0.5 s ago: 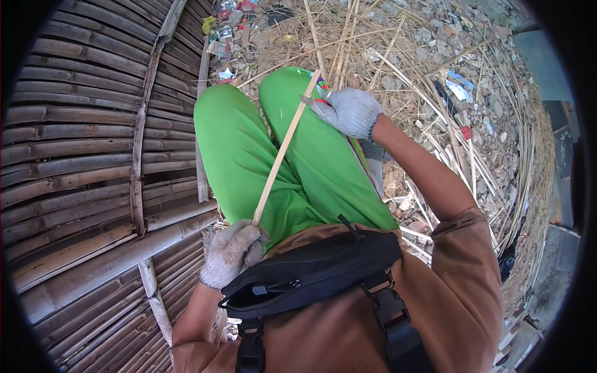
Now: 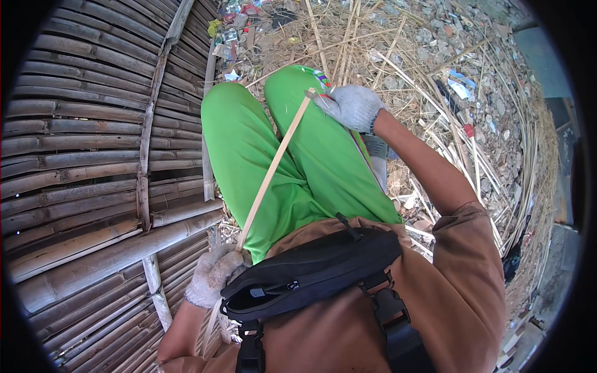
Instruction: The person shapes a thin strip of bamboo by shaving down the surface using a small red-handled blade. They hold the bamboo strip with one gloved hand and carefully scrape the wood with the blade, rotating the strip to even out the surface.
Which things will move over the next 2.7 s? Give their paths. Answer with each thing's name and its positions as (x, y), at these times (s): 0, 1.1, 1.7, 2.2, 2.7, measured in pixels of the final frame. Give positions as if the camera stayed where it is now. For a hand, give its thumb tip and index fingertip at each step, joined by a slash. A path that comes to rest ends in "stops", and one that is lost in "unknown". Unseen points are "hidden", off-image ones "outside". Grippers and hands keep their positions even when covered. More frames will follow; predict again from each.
small red-handled blade: (320, 96) (465, 168) (461, 170) (473, 118) hidden
thin shaved bamboo strip: (268, 180) (198, 37) (233, 49) stops
long pale bamboo strip: (478, 177) (478, 177) (478, 177) (496, 147) outside
left hand: (235, 254)/(246, 260) (198, 53)/(183, 42) (213, 76)/(216, 73) (215, 76)/(217, 74) (318, 15)/(334, 6)
right hand: (313, 99)/(338, 109) (459, 165)/(465, 169) (455, 169)/(461, 175) (468, 119)/(474, 119) outside

